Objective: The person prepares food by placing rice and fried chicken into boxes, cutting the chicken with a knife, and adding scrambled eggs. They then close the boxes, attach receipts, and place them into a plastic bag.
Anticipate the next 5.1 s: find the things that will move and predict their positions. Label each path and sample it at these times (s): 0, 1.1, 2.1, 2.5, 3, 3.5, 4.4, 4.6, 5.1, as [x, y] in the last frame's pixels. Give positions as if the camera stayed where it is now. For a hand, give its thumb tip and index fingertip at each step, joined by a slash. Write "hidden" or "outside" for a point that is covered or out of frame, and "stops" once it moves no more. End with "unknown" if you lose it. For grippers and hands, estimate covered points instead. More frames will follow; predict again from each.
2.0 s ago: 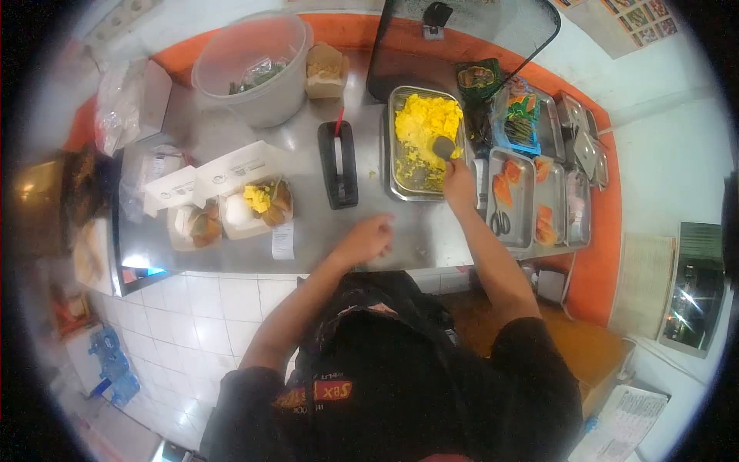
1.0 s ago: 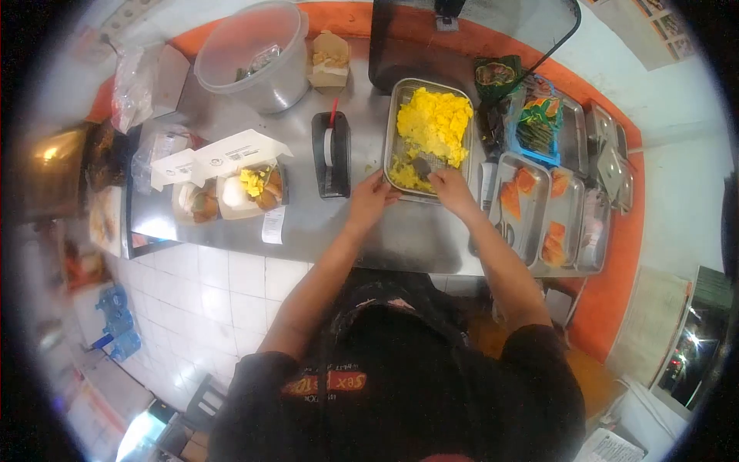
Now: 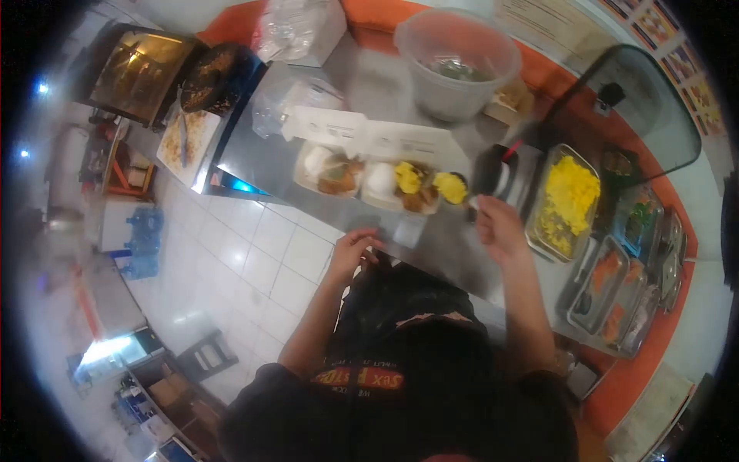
metal serving spoon: [457, 193] [545, 222] [564, 232] stops
orange Mang Katsu food box: [402, 178] [402, 178] [405, 185] [405, 189] [401, 194] [404, 192] [408, 190] [409, 189] [414, 186]
orange Mang Katsu food box: [329, 164] [313, 164] [297, 154] stops
left hand: [369, 240]/[375, 232] [292, 194]/[289, 189] [372, 179]/[369, 175] [366, 182]/[363, 177] [364, 199]/[371, 174] [367, 205]/[371, 177] [369, 206]/[376, 189] [395, 212]/[411, 186] [406, 207]/[424, 183]
right hand: [481, 197]/[485, 206] [544, 232]/[540, 231] [432, 198]/[437, 198] [430, 201]/[440, 207] [413, 227]/[430, 197] [414, 222]/[430, 196] [424, 225]/[425, 205] [425, 222]/[427, 206] [502, 205]/[514, 206]

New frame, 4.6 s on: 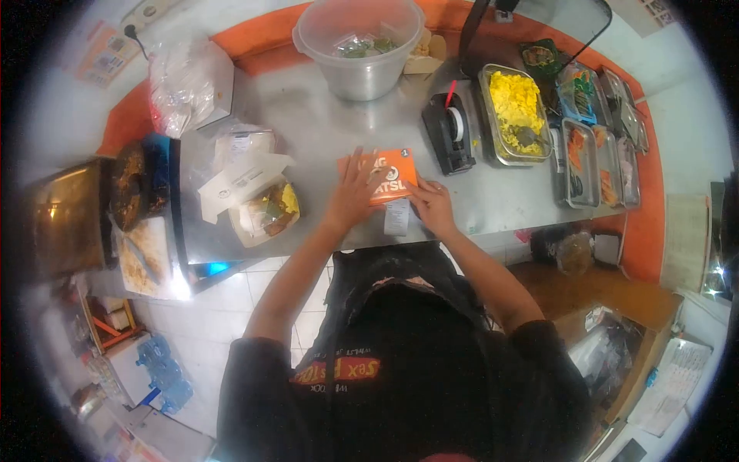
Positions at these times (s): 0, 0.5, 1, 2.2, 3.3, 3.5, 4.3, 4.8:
orange Mang Katsu food box: [260, 207] [260, 207] [260, 207] [260, 207] [260, 207] [261, 216] [272, 222] [272, 227]
white paper receipt: [396, 217] [396, 217] [396, 217] [410, 231] [400, 199] stops
left hand: [382, 204]/[383, 173] [389, 195]/[394, 165] [390, 193]/[390, 163] [385, 196]/[365, 159] [214, 207]/[198, 203] [225, 236]/[218, 232] [252, 245]/[249, 248] [267, 261]/[247, 241]
right hand: [412, 197]/[407, 182] [469, 145]/[478, 139] [461, 178]/[463, 181] [424, 236]/[436, 229] [299, 169]/[295, 150] [289, 183]/[286, 172] [298, 209]/[301, 198] [303, 237]/[292, 203]

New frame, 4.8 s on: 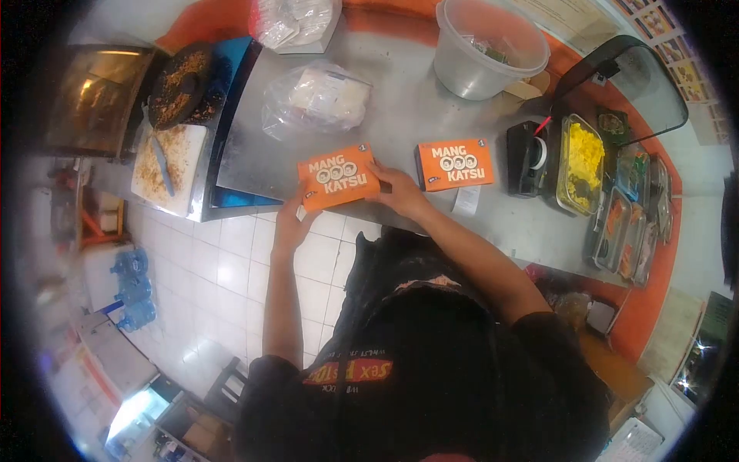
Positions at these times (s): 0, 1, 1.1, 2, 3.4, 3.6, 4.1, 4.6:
orange Mang Katsu food box: [338, 178] [341, 175] [342, 173] [354, 174] [417, 171] [420, 168] [473, 161] [466, 160]
white paper receipt: [466, 201] [466, 201] [466, 201] [466, 201] [466, 201] [467, 198] [530, 179] [482, 162]
left hand: [318, 210]/[305, 182] [342, 206]/[328, 193] [344, 203]/[332, 185] [352, 198]/[358, 164] [418, 195]/[404, 143] [423, 194]/[405, 141] [464, 182]/[470, 136] [448, 156]/[436, 138]
right hand: [368, 200]/[369, 162] [371, 190]/[371, 181] [371, 192]/[371, 181] [537, 200]/[539, 198] [473, 199]/[488, 201] [472, 203]/[483, 203] [525, 203]/[530, 195] [481, 179]/[496, 184]

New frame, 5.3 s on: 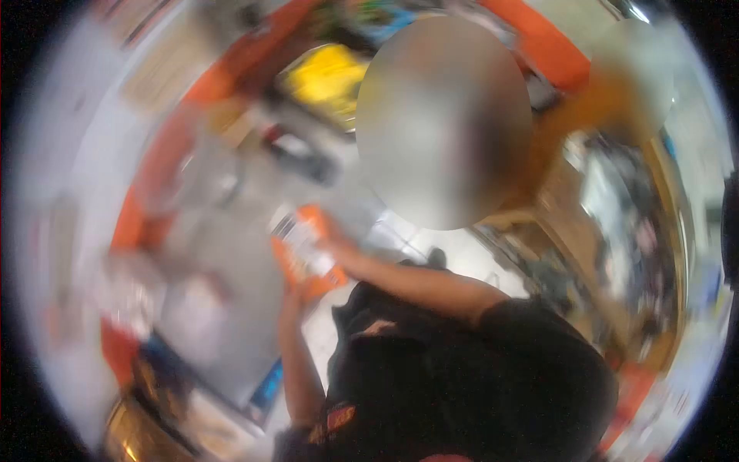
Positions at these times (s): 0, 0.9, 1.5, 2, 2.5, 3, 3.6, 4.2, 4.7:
orange Mang Katsu food box: [308, 251] [598, 251] [605, 245] [603, 244] [612, 246] stops
white paper receipt: [301, 240] [598, 249] [603, 247] [599, 247] [609, 247] stops
clear plastic bag: hidden [621, 210] [618, 201] [616, 203] [623, 207] [637, 216] [655, 225] [656, 232] [656, 225]
left hand: [307, 280]/[308, 270] [589, 257]/[583, 252] [605, 210]/[606, 208] [606, 200]/[607, 196] [617, 191]/[616, 192] [625, 209]/[626, 207] [634, 213]/[635, 209] [632, 187]/[626, 187] [641, 197]/[639, 195]
right hand: [316, 244]/[319, 216] [600, 256]/[590, 265] [601, 252]/[613, 265] [599, 252]/[609, 260] [610, 249]/[619, 255] [626, 210]/[617, 214] [654, 232]/[653, 222] [674, 239]/[672, 232] [654, 220]/[652, 216]

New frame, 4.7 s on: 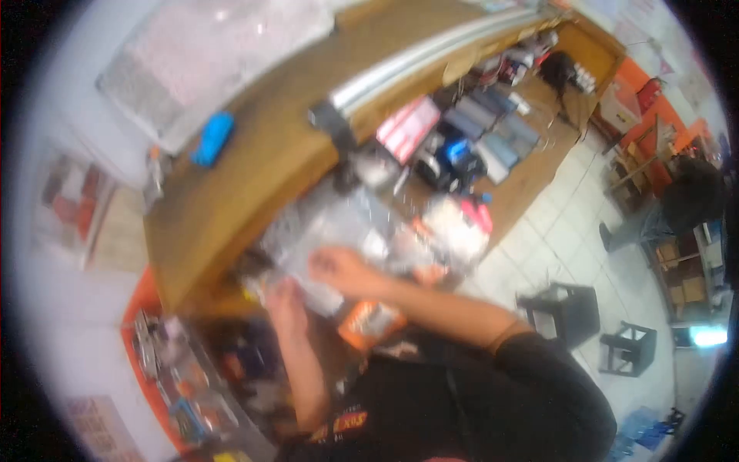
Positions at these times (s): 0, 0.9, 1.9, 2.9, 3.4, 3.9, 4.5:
clear plastic bag: [327, 248] [328, 252] [324, 255] [314, 283] [332, 265] [318, 261] [318, 266]
left hand: [284, 279]/[284, 275] [297, 281]/[295, 278] [310, 289]/[305, 291] [307, 296]/[307, 292] [305, 300]/[306, 297] [282, 297]/[292, 310] [296, 297]/[303, 308]
right hand: [312, 272]/[313, 258] [310, 283]/[307, 279] [308, 288]/[315, 288] [329, 272]/[328, 273] [370, 221]/[373, 213] [370, 199]/[372, 197] [351, 224]/[354, 226]

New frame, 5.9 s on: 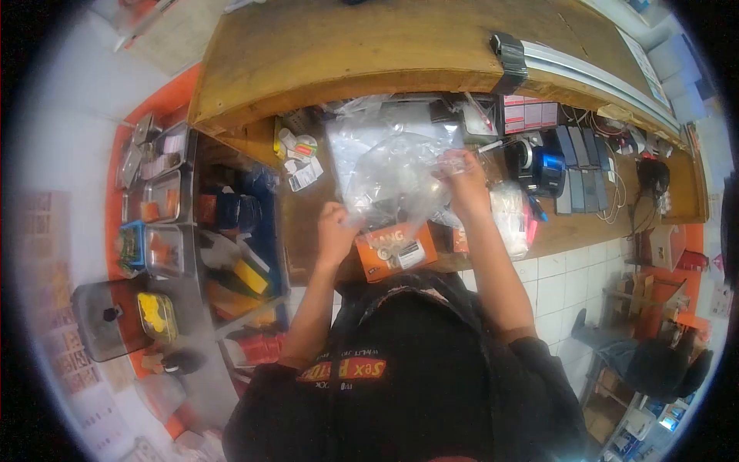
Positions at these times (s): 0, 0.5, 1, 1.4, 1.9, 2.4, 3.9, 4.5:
orange Mang Katsu food box: [395, 249] [395, 249] [395, 249] [405, 248] [398, 244] [392, 246] [408, 261] [342, 245]
white paper receipt: [408, 252] [408, 252] [408, 252] [411, 254] [404, 255] [404, 254] [419, 259] [360, 233]
clear plastic bag: [396, 185] [375, 196] [365, 200] [289, 230] [348, 241] [345, 241] [392, 246] [344, 290]
left hand: [341, 213]/[341, 206] [308, 213]/[309, 197] [302, 224]/[296, 212] [245, 244]/[233, 231] [384, 254]/[387, 242] [387, 265]/[387, 251] [368, 251]/[362, 247] [312, 241]/[319, 242]
right hand: [450, 158]/[452, 155] [447, 175]/[436, 166] [430, 178]/[435, 166] [427, 252]/[433, 231] [408, 249]/[424, 235] [407, 252]/[411, 232] [426, 259]/[407, 254] [369, 237]/[359, 236]

